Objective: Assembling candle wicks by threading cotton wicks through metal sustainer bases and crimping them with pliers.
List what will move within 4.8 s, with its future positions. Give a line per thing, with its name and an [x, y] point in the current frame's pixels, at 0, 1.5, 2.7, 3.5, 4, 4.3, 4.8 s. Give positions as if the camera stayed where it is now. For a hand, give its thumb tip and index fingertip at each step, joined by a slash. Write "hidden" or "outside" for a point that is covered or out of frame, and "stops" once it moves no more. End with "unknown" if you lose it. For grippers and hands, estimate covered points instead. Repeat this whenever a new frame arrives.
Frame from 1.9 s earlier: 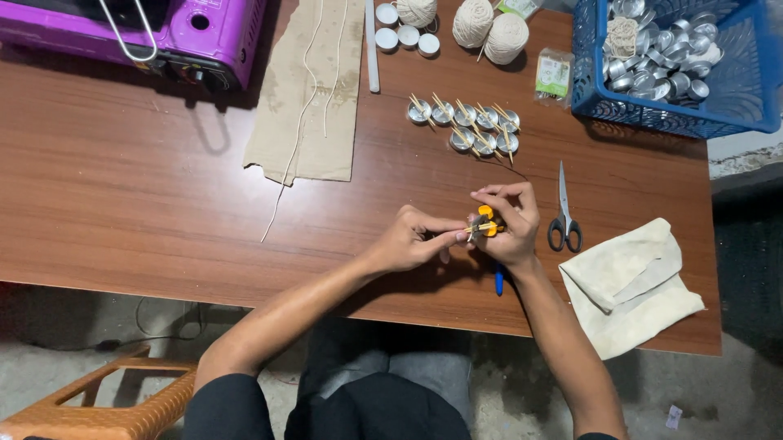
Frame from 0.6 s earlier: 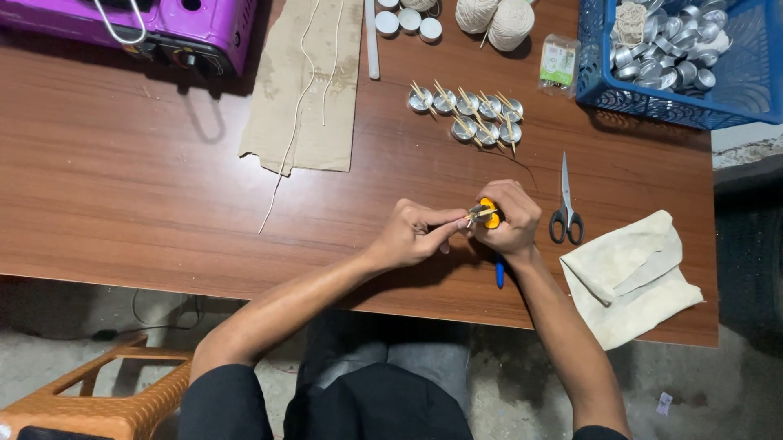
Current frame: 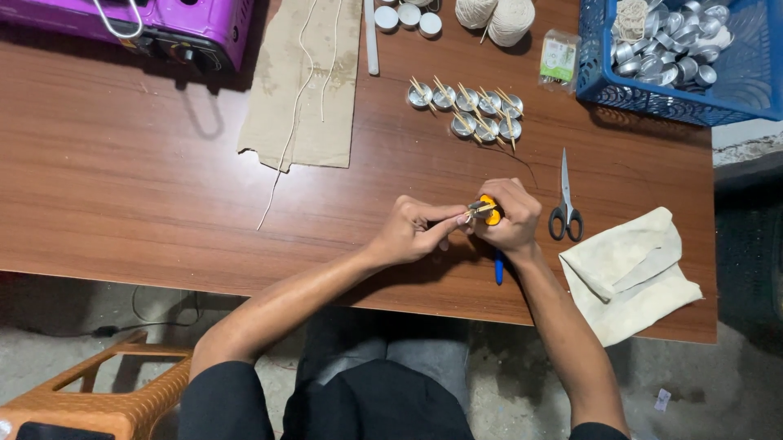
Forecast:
right hand: [474, 206]/[479, 206] [461, 198]/[468, 196] [463, 192]/[471, 190] [467, 191]/[477, 178] [463, 190]/[471, 179] [463, 193]/[474, 185] [465, 192]/[475, 184]

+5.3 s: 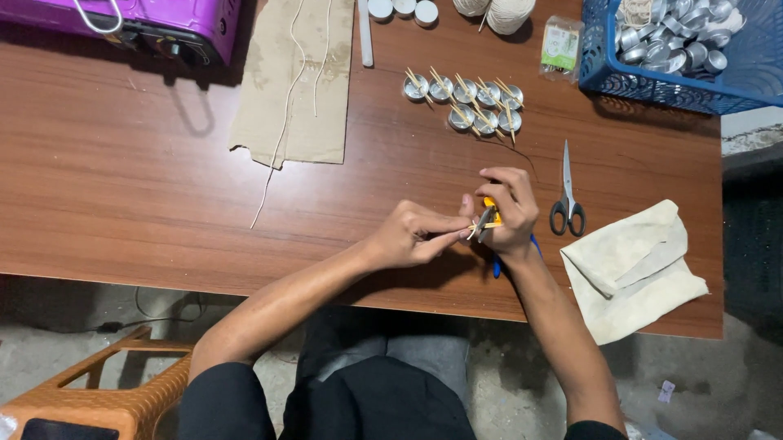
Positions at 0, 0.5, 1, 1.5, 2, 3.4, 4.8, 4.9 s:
right hand: [465, 195]/[476, 193] [462, 195]/[471, 199] [468, 192]/[481, 209] [471, 188]/[481, 210] [471, 188]/[481, 210] [460, 190]/[476, 200] [457, 215]/[473, 209] [454, 225]/[470, 212]

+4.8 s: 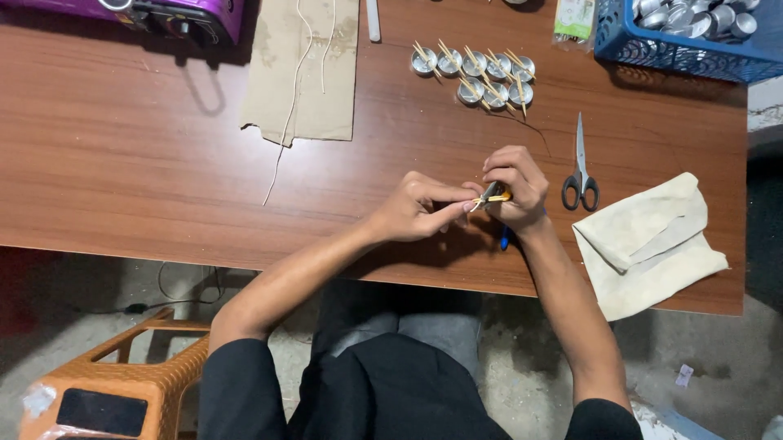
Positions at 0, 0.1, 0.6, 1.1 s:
right hand: [466, 185]/[482, 179] [463, 195]/[479, 182] [468, 181]/[479, 172] [473, 161]/[482, 161]

